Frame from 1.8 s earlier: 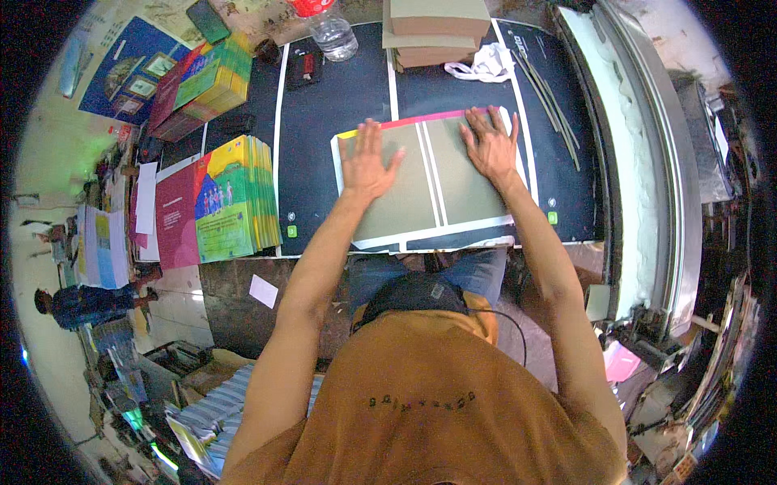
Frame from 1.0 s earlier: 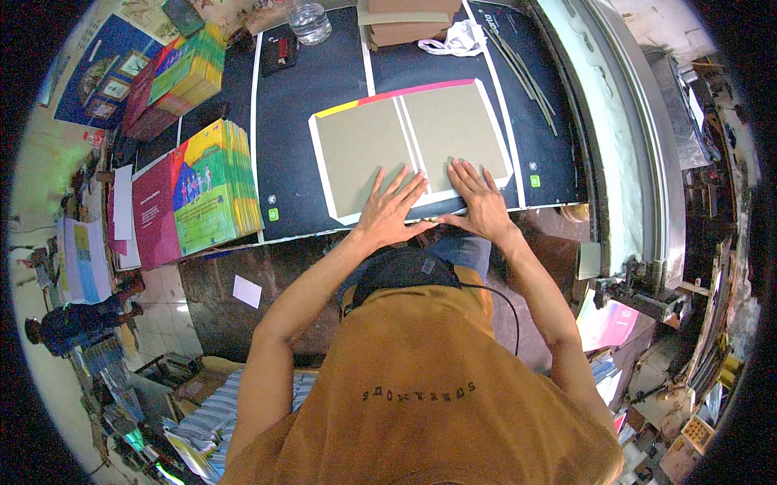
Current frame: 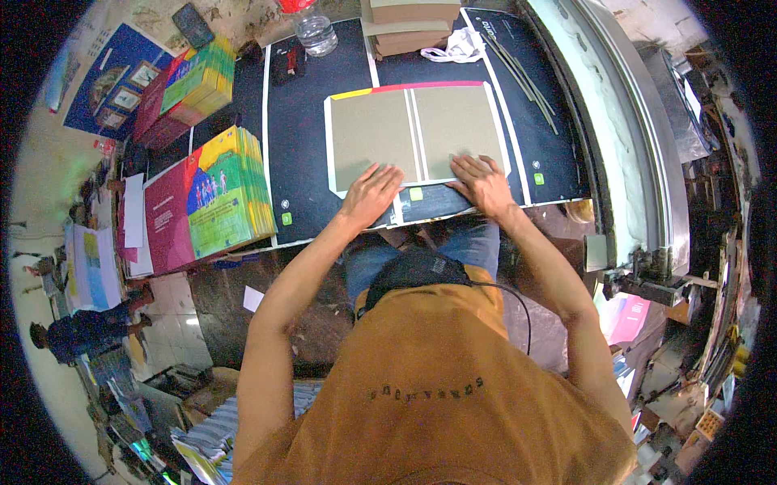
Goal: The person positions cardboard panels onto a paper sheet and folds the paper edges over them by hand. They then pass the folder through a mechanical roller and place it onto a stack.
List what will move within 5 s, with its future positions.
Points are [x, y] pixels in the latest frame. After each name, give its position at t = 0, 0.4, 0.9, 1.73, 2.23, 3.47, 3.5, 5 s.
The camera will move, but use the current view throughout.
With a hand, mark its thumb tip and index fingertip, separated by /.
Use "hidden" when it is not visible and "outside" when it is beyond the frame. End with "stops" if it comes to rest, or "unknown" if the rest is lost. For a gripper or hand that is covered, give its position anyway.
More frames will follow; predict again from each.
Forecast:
cardboard folder cover with colorful printed paper: [415, 136] [412, 129] [410, 130] [411, 131] [414, 133] [416, 131] [414, 131] [419, 167]
left hand: [399, 190]/[400, 175] [429, 183]/[424, 155] [449, 159]/[442, 155] [396, 168]/[385, 147] [396, 156]/[385, 139] [429, 141]/[413, 119] [442, 139]/[428, 112] [353, 169]/[328, 152]
right hand: [452, 185]/[454, 165] [481, 175]/[484, 163] [452, 170]/[459, 144] [409, 152]/[429, 121] [448, 136]/[460, 117] [454, 122]/[469, 113] [455, 119]/[469, 110] [382, 116]/[394, 78]

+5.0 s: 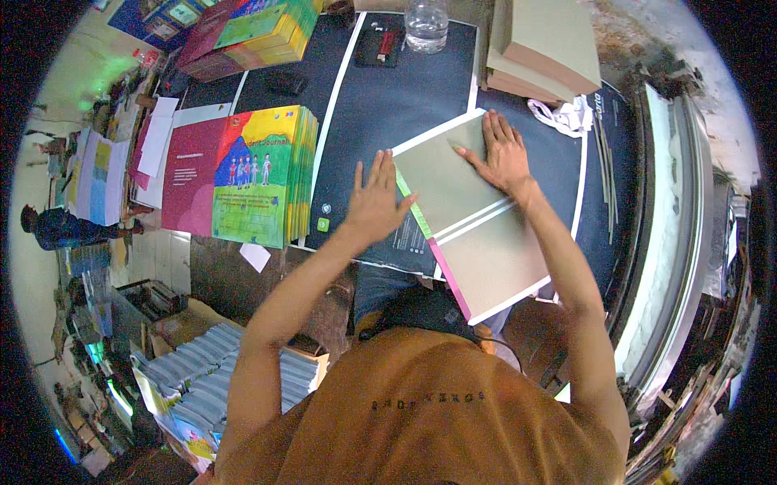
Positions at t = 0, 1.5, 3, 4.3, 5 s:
left hand: [411, 194]/[390, 161] [382, 178]/[390, 181] [447, 192]/[426, 166] [406, 124]/[392, 109] [441, 193]/[421, 192]
right hand: [462, 149]/[489, 113] [463, 142]/[483, 118] [450, 179]/[443, 147] [486, 194]/[509, 169] [482, 192]/[501, 163]

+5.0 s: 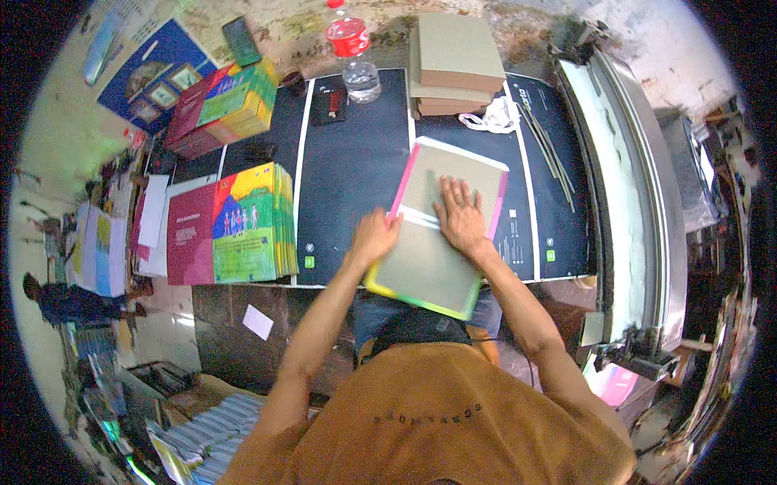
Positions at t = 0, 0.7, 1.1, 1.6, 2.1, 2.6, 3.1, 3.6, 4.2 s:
cardboard folder cover with colorful printed paper: [435, 226] [441, 245] [450, 236] [447, 238] [450, 245] [448, 247] [451, 250] stops
left hand: [401, 218]/[385, 223] [419, 194]/[383, 173] [394, 163]/[385, 160] [390, 166]/[383, 167] [381, 157]/[388, 180] [456, 200]/[437, 175] [435, 208]/[420, 174] [422, 206]/[406, 186] [426, 209]/[405, 181]
right hand: [437, 207]/[446, 177] [448, 186]/[484, 163] [476, 170]/[489, 155] [471, 172]/[485, 159] [461, 176]/[484, 160] [453, 175]/[481, 138] [454, 185]/[465, 159] [447, 192]/[459, 168] [457, 187]/[473, 167]

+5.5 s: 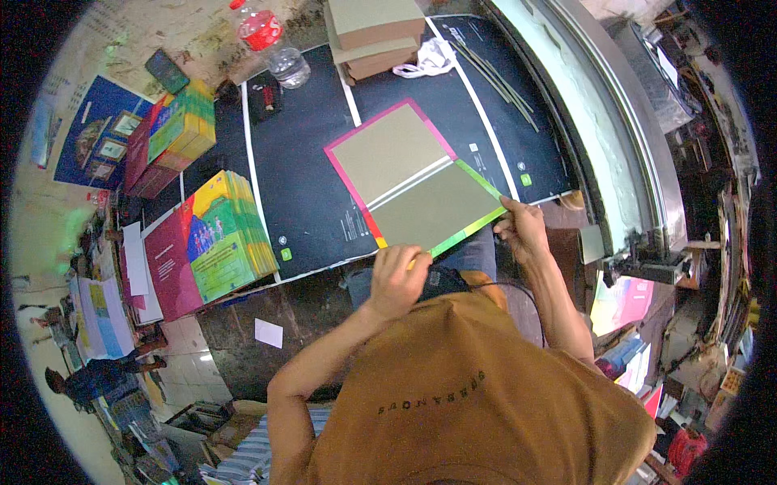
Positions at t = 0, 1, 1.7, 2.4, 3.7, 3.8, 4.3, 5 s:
cardboard folder cover with colorful printed paper: [412, 183] [384, 190] [405, 168] [401, 177] [404, 173] [403, 175] [403, 185] [201, 243]
left hand: [430, 269]/[425, 255] [353, 214]/[348, 210] [413, 147]/[390, 125] [389, 151]/[377, 130] [356, 137]/[354, 122] [343, 136]/[341, 123] [343, 209]/[335, 216] [167, 342]/[171, 315]
right hand: [504, 194]/[495, 208] [420, 204]/[424, 197] [476, 140]/[483, 143] [425, 148]/[440, 119] [400, 253]/[415, 220] [400, 240]/[412, 217] [479, 162]/[496, 168] [266, 155]/[232, 141]

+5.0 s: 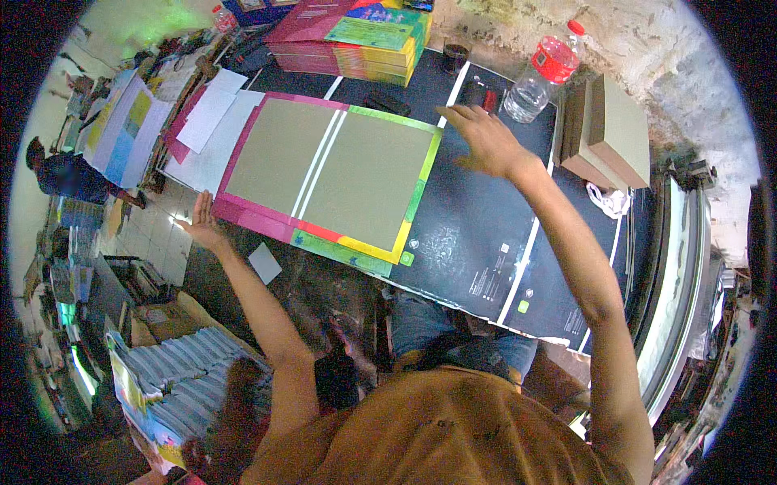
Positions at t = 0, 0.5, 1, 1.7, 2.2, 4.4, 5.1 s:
cardboard folder cover with colorful printed paper: [318, 167] [302, 168] [296, 174] [302, 181] stops
left hand: [177, 219]/[200, 193] [184, 214]/[205, 190] [157, 214]/[178, 203] [437, 232]/[385, 194] [199, 186]/[199, 199] [172, 252]/[190, 212] [171, 250]/[191, 208]
right hand: [461, 155]/[442, 110] [428, 153]/[414, 131] [419, 140]/[414, 124] [352, 147]/[355, 114] [427, 157]/[415, 109] [443, 74]/[414, 90] outside

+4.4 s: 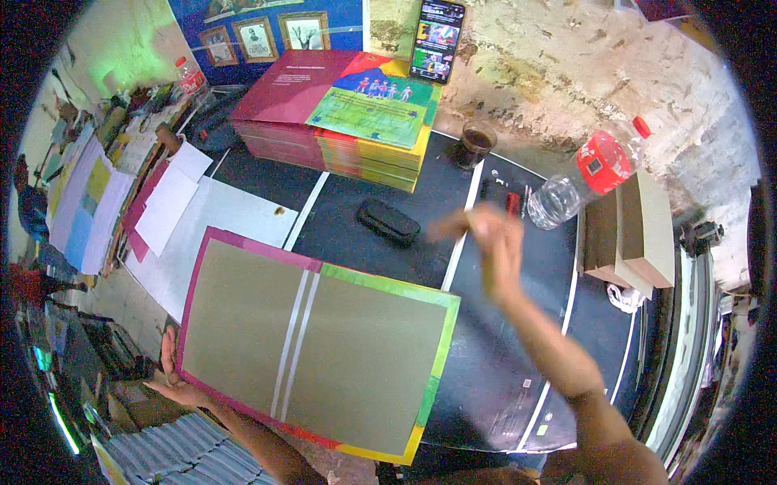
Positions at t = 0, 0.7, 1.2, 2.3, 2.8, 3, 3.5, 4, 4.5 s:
right hand: [490, 208]/[443, 220] [462, 56]/[456, 38] [469, 67]/[467, 59] [474, 80]/[467, 59] [454, 64]/[454, 36] [470, 84]/[463, 56] [466, 99]/[459, 71] [478, 78]/[455, 43] [484, 66]/[447, 35]

